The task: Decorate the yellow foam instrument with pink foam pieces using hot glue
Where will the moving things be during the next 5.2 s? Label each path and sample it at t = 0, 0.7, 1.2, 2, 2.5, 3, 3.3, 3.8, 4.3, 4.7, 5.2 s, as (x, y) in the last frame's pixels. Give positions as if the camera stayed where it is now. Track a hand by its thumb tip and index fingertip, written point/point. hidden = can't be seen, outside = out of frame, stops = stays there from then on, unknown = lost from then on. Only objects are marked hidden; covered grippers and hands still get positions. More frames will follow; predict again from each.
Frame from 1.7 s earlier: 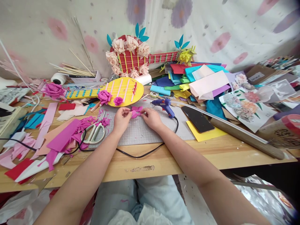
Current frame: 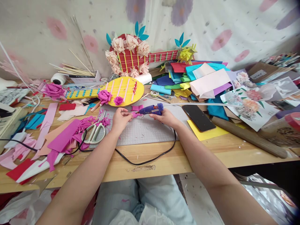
blue hot glue gun: (155, 109) (154, 109) (154, 110) (167, 102) stops
small pink foam petal: (133, 114) (134, 114) (134, 115) (134, 113) (130, 109) (128, 107) (126, 106) (129, 101) (127, 98) (123, 100) (121, 100)
left hand: (134, 114)/(127, 112) (134, 115)/(128, 112) (134, 115)/(127, 112) (135, 114)/(133, 113) (130, 111)/(128, 109) (128, 110)/(127, 108) (127, 108)/(125, 106) (120, 100)/(120, 98) (121, 100)/(121, 100) (120, 101)/(121, 102) (120, 102)/(122, 103)
right hand: (149, 115)/(152, 116) (148, 114)/(150, 115) (148, 116)/(151, 116) (161, 105)/(166, 107) (153, 117)/(160, 117) (127, 110)/(130, 109) (125, 106)/(128, 107) (129, 102)/(131, 102) (130, 96)/(127, 98) (126, 96)/(123, 97) (124, 97)/(122, 100)

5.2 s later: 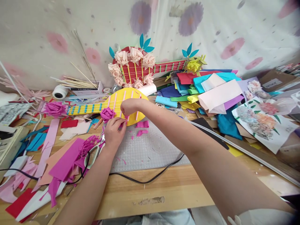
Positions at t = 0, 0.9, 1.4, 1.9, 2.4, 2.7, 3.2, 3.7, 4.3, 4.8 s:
blue hot glue gun: (177, 120) (177, 120) (177, 120) (177, 120) (177, 120) (177, 120) (177, 120) (177, 120) (177, 120) (167, 132)
left hand: (125, 122)/(127, 121) (125, 122)/(127, 121) (124, 121)/(125, 121) (114, 121)/(114, 115) (118, 117)/(117, 108) (131, 119)/(131, 108) (145, 129)/(148, 126) (143, 132)/(147, 127) (145, 132)/(147, 127) (141, 131)/(134, 127)
right hand: (129, 115)/(127, 118) (121, 116)/(123, 118) (122, 114)/(121, 115) (133, 109)/(132, 109) (155, 126)/(161, 134) (157, 129)/(163, 135) (161, 134)/(168, 140) (181, 132)/(187, 131) (173, 123)/(174, 122) (160, 136)/(159, 132)

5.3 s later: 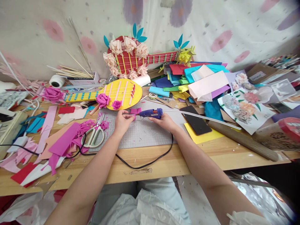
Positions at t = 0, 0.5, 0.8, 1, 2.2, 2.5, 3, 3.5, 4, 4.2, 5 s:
blue hot glue gun: (154, 113) (154, 113) (154, 113) (154, 113) (164, 106) stops
small pink foam petal: (134, 116) (133, 116) (133, 116) (133, 116) (134, 110) (134, 110) (135, 107) (130, 104) (123, 105) stops
left hand: (135, 117)/(127, 113) (135, 117)/(128, 113) (135, 117)/(127, 113) (135, 116)/(127, 113) (134, 109)/(132, 108) (134, 106)/(132, 107) (125, 105)/(120, 103) (120, 103)/(119, 93) (119, 103)/(115, 95) stops
right hand: (149, 118)/(148, 116) (148, 118)/(148, 116) (148, 119)/(148, 115) (149, 118)/(149, 115) (138, 114)/(139, 113) (133, 107)/(134, 108) (134, 104)/(136, 107) (132, 104)/(132, 100) (123, 105)/(124, 98) (122, 104)/(124, 99) (123, 101)/(123, 99)

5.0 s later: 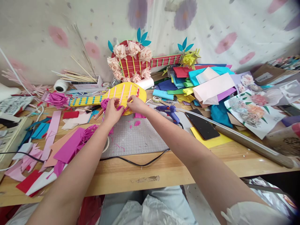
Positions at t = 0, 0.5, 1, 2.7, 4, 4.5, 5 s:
left hand: (123, 107)/(119, 100) (127, 110)/(121, 99) (125, 112)/(121, 98) (137, 123)/(135, 124) (139, 126)/(138, 128) (140, 124)/(138, 119) (138, 122)/(136, 123)
right hand: (127, 105)/(127, 103) (126, 106)/(125, 103) (127, 107)/(125, 103) (175, 118)/(179, 118) (141, 122)/(143, 117) (142, 122)/(146, 118) (171, 125)/(179, 125)

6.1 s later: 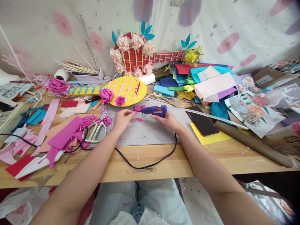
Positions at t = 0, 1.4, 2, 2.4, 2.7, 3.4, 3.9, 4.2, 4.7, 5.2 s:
blue hot glue gun: (158, 111) (170, 104) stops
yellow foam instrument: (123, 91) (123, 91) (123, 91) (123, 91) (123, 91) (122, 91) (130, 94) stops
small pink foam petal: (135, 112) (135, 112) (129, 109) (107, 99) (106, 100) (102, 99) (117, 101) (116, 103) (120, 106) (127, 106)
left hand: (137, 112)/(135, 114) (137, 111)/(134, 113) (129, 108)/(126, 110) (106, 98)/(104, 101) (104, 99)/(103, 101) (99, 97)/(99, 100) (115, 102)/(115, 102) (117, 102)/(113, 100) (123, 106)/(116, 105) (127, 106)/(122, 103)
right hand: (151, 116)/(151, 113) (162, 107)/(165, 108) (164, 108)/(168, 108) (169, 109)/(175, 108) (167, 114)/(175, 118) (140, 97)/(139, 100) (148, 98)/(149, 100) (147, 97)/(151, 94) (127, 101)/(128, 89) (130, 102)/(131, 92)

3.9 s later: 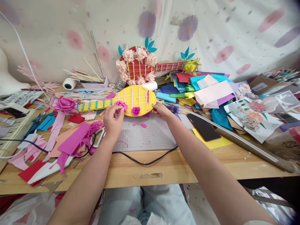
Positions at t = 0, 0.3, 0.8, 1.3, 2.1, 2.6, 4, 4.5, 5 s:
small pink foam petal: (124, 108) (124, 109) (127, 113) (132, 112) (133, 110) (132, 111) hidden hidden hidden
left hand: (123, 109)/(123, 109) (124, 109)/(121, 107) (129, 112)/(122, 111) (132, 112)/(128, 110) (132, 108)/(130, 110) (130, 107)/(131, 110) (129, 112)/(130, 112) (141, 122)/(142, 122) (143, 126)/(142, 125)
right hand: (152, 105)/(153, 106) (151, 103)/(154, 101) (133, 108)/(134, 96) (135, 108)/(136, 99) (136, 108)/(136, 100) (136, 108)/(136, 100) (135, 108)/(135, 101) (155, 114)/(152, 115) (178, 123)/(185, 125)

